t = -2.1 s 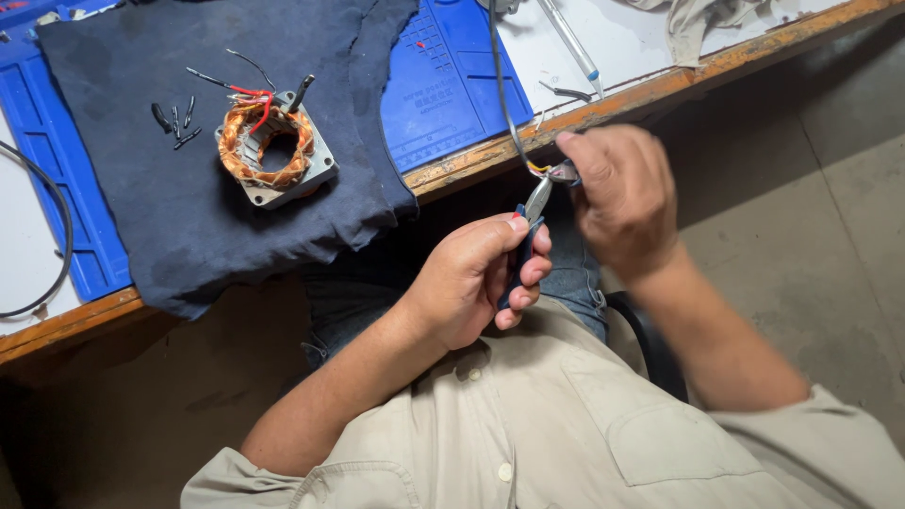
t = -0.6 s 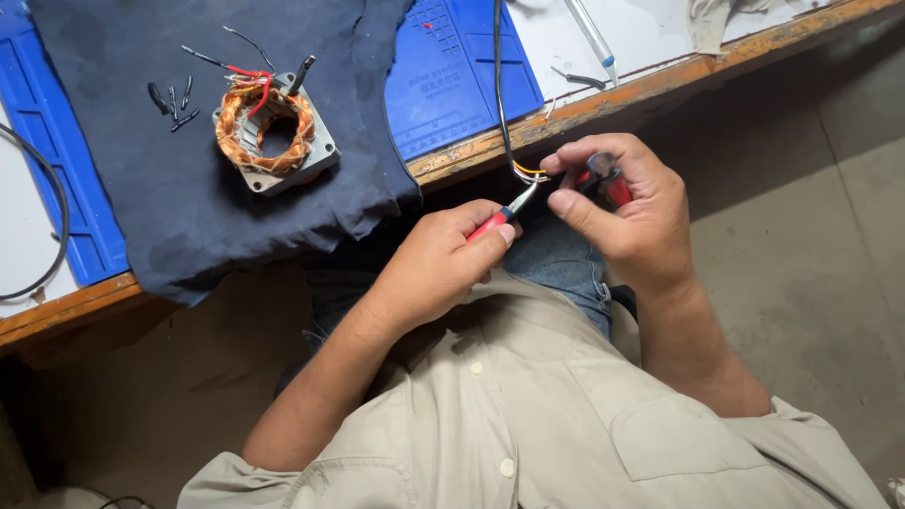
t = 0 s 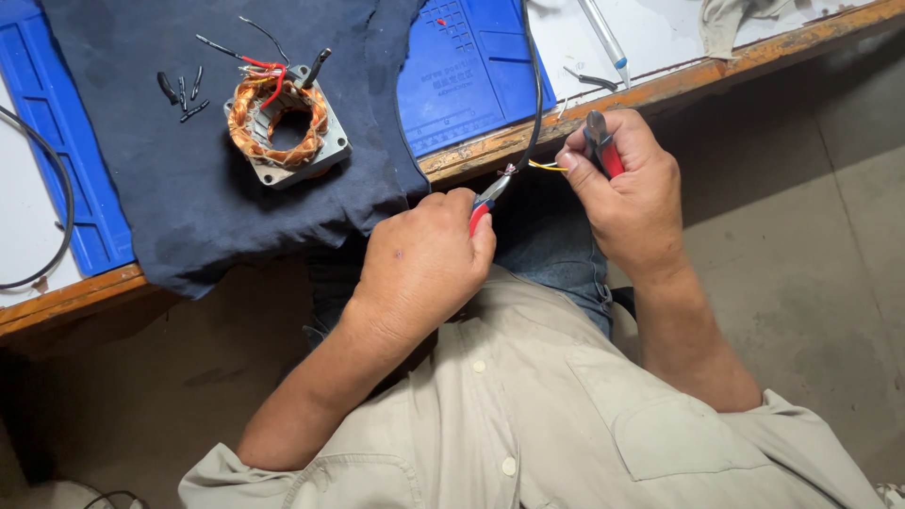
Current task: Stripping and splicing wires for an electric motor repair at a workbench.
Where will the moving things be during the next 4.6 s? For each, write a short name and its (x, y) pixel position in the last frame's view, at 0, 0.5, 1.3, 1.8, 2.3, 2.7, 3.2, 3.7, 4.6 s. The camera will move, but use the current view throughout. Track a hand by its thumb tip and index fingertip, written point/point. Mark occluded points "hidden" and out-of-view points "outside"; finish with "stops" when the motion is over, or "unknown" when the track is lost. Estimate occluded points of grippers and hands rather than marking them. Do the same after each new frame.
bent-nose pliers with red and blue handles: (482, 205) (497, 226) (515, 207) (521, 212) (541, 208) (553, 204) (551, 206) (550, 205) (525, 213)
side cutters with red and blue handles: (602, 146) (601, 160) (613, 175) (612, 182) (615, 185) (607, 177) (596, 171) (599, 165) (600, 163)
black cable with colored wire ends: (539, 110) (521, 122) (526, 121) (527, 119) (535, 107) (536, 102) (533, 102) (533, 101) (526, 111)
left hand: (487, 221)/(467, 219) (500, 252)/(515, 222) (517, 230)/(529, 213) (519, 234)/(537, 214) (550, 217)/(559, 235) (557, 215)/(574, 221) (555, 211)/(575, 218) (551, 211)/(573, 217) (533, 223)/(539, 233)
right hand: (566, 146)/(573, 139) (554, 167)/(571, 155) (557, 183)/(582, 156) (565, 179)/(590, 167) (612, 182)/(609, 138) (626, 191)/(614, 127) (605, 165)/(592, 137) (575, 158)/(578, 136) (554, 161)/(558, 138)

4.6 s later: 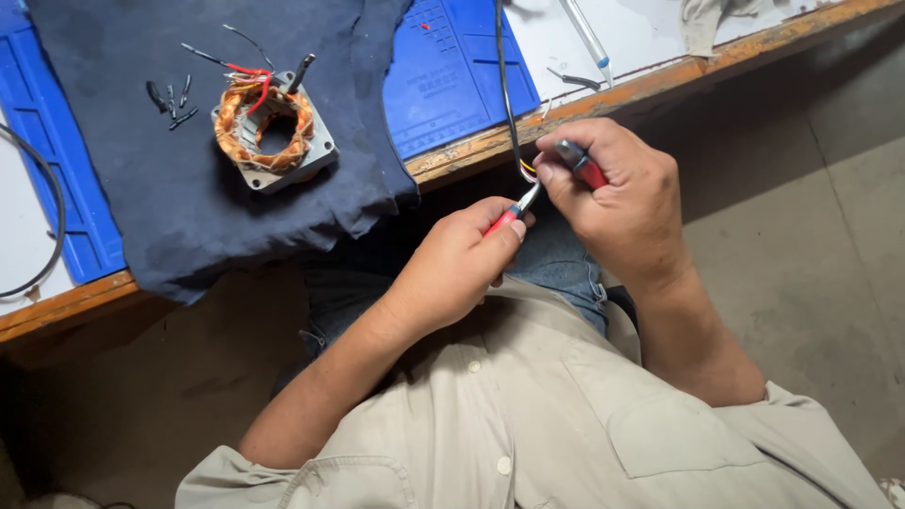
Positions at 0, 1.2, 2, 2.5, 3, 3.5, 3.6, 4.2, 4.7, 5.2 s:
bent-nose pliers with red and blue handles: (512, 213) (510, 203) (521, 205) (545, 198) (551, 196) (549, 195) (549, 195) (516, 195) (506, 231) (85, 248)
side cutters with red and blue handles: (583, 163) (589, 153) (603, 173) (601, 166) (594, 164) (582, 157) (582, 155) (755, 46) (641, 14) (606, 13)
black cable with colored wire ends: (509, 113) (514, 116) (518, 119) (528, 100) (532, 97) (525, 99) (525, 99) (492, 100) (503, 121) (503, 121)
left hand: (520, 224)/(527, 233) (511, 234)/(532, 219) (524, 222)/(533, 216) (549, 211)/(570, 213) (558, 205)/(581, 206) (553, 198)/(578, 201) (555, 199)/(577, 203) (519, 202)/(537, 209) (506, 254)/(536, 212) (107, 269)/(59, 221)
right hand: (538, 162)/(540, 139) (545, 161)/(562, 143) (556, 170)/(575, 158) (616, 178)/(602, 118) (608, 178)/(604, 117) (565, 165)/(586, 113) (555, 184)/(587, 111) (727, 29)/(735, 23) (618, 19)/outside (572, 192)/(569, 176)

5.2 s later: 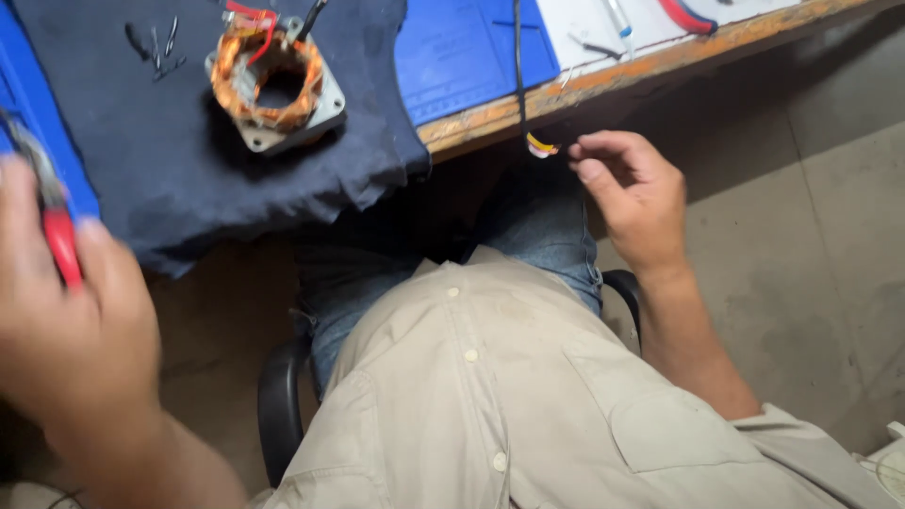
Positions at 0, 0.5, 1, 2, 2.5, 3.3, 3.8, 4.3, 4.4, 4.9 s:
bent-nose pliers with red and blue handles: (50, 205) (56, 172) stops
black cable with colored wire ends: (520, 88) (518, 107) (513, 48) (482, 27) (492, 33) (485, 36) (484, 35) (483, 36) (481, 35) (479, 31)
left hand: (77, 228)/(18, 169) (342, 258)/(347, 241) (536, 158)/(513, 147) (505, 123)/(499, 137) (509, 119)/(495, 138) (506, 115)/(496, 136) (511, 114)/(496, 135) (514, 117)/(498, 132) (515, 120)/(501, 133) (520, 119)/(506, 115)
right hand: (584, 160)/(582, 143) (541, 157)/(548, 130) (525, 156)/(520, 156) (562, 140)/(569, 143) (549, 137)/(554, 155) (560, 124)/(555, 167) (542, 128)/(551, 165) (541, 136)/(547, 143) (550, 108)/(557, 154) (519, 142)/(523, 136)

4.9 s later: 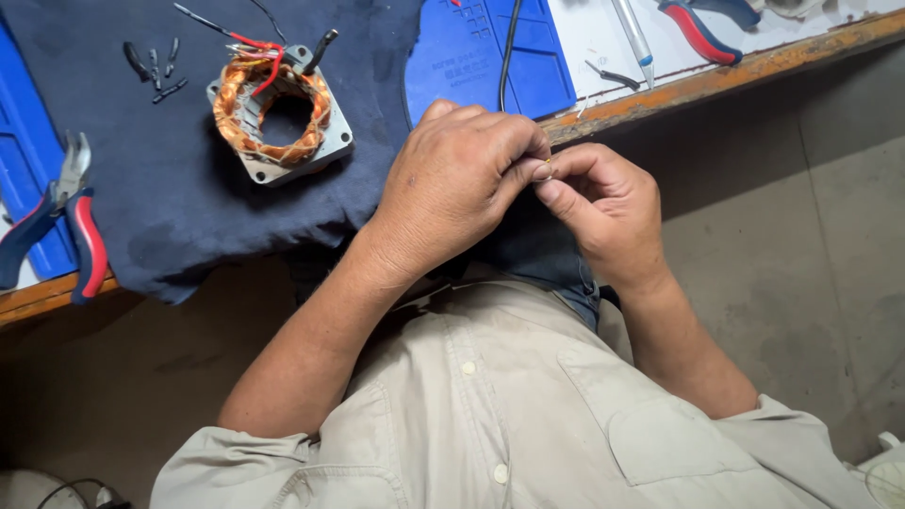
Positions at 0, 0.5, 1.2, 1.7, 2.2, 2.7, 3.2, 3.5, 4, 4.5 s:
left hand: (542, 164)/(528, 160) (542, 177)/(528, 165) (543, 181)/(532, 174) (544, 185)/(535, 173) (548, 185)/(533, 178) (546, 182)/(530, 176) (547, 184)/(531, 175) (545, 179)/(531, 174) (541, 169)/(535, 161) (534, 178)/(540, 156)
right hand: (539, 183)/(543, 176) (551, 172)/(553, 172) (555, 176)/(555, 164) (573, 164)/(570, 212) (559, 169)/(563, 200) (553, 182)/(560, 182) (554, 197)/(568, 159) (554, 182)/(556, 181) (553, 204)/(557, 177) (550, 172)/(550, 169)

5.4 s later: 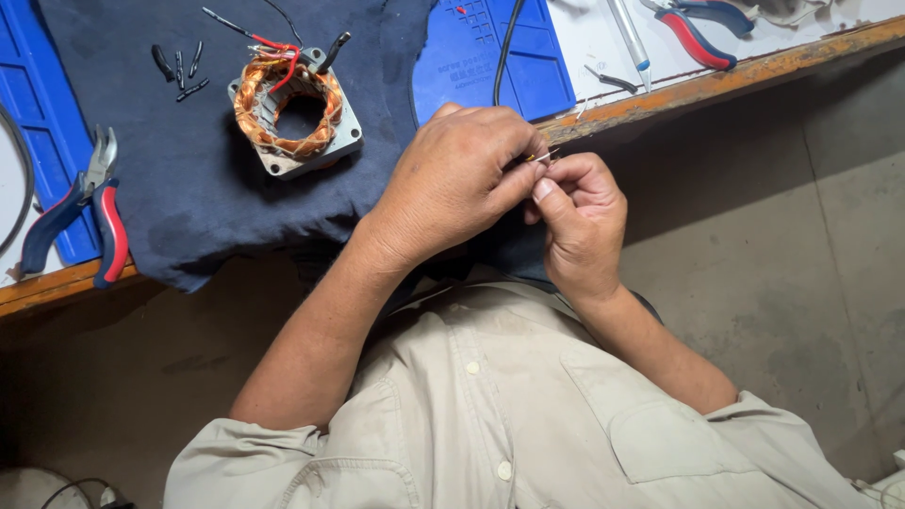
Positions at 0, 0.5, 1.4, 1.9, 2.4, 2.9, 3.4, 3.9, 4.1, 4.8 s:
right hand: (538, 180)/(546, 182) (558, 183)/(569, 164) (561, 188)/(579, 161) (556, 173)/(563, 209) (549, 182)/(552, 184) (550, 187)/(550, 173) (571, 171)/(551, 189) (561, 171)/(562, 204) (570, 175)/(565, 158) (532, 183)/(532, 189)

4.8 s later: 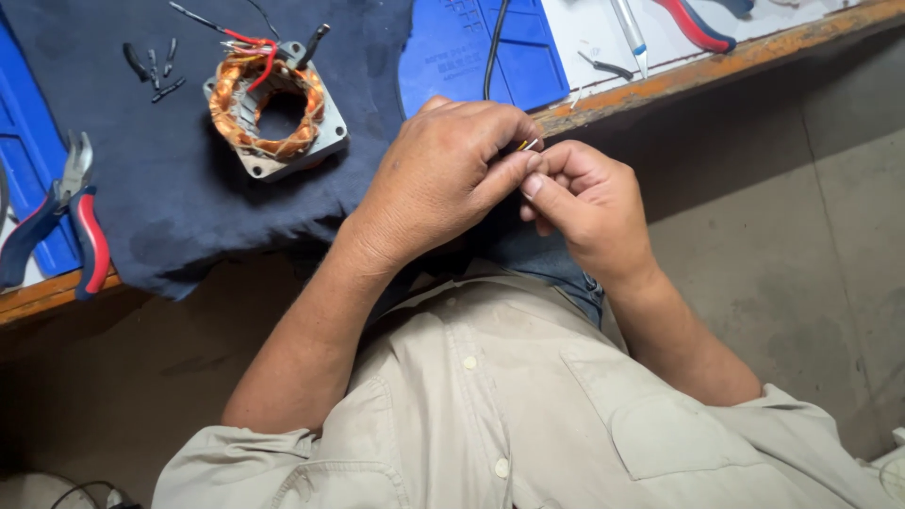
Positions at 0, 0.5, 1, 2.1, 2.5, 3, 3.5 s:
left hand: (533, 159)/(524, 149) (523, 162)/(520, 159) (521, 163)/(516, 156) (528, 160)/(518, 156) (525, 159)/(505, 158) (526, 158)/(519, 155) (531, 157)/(521, 154)
right hand: (526, 178)/(526, 184) (545, 163)/(545, 176) (539, 160)/(547, 162) (538, 181)/(558, 139) (545, 148)/(554, 189) (543, 162)/(543, 155) (544, 170)/(562, 134)

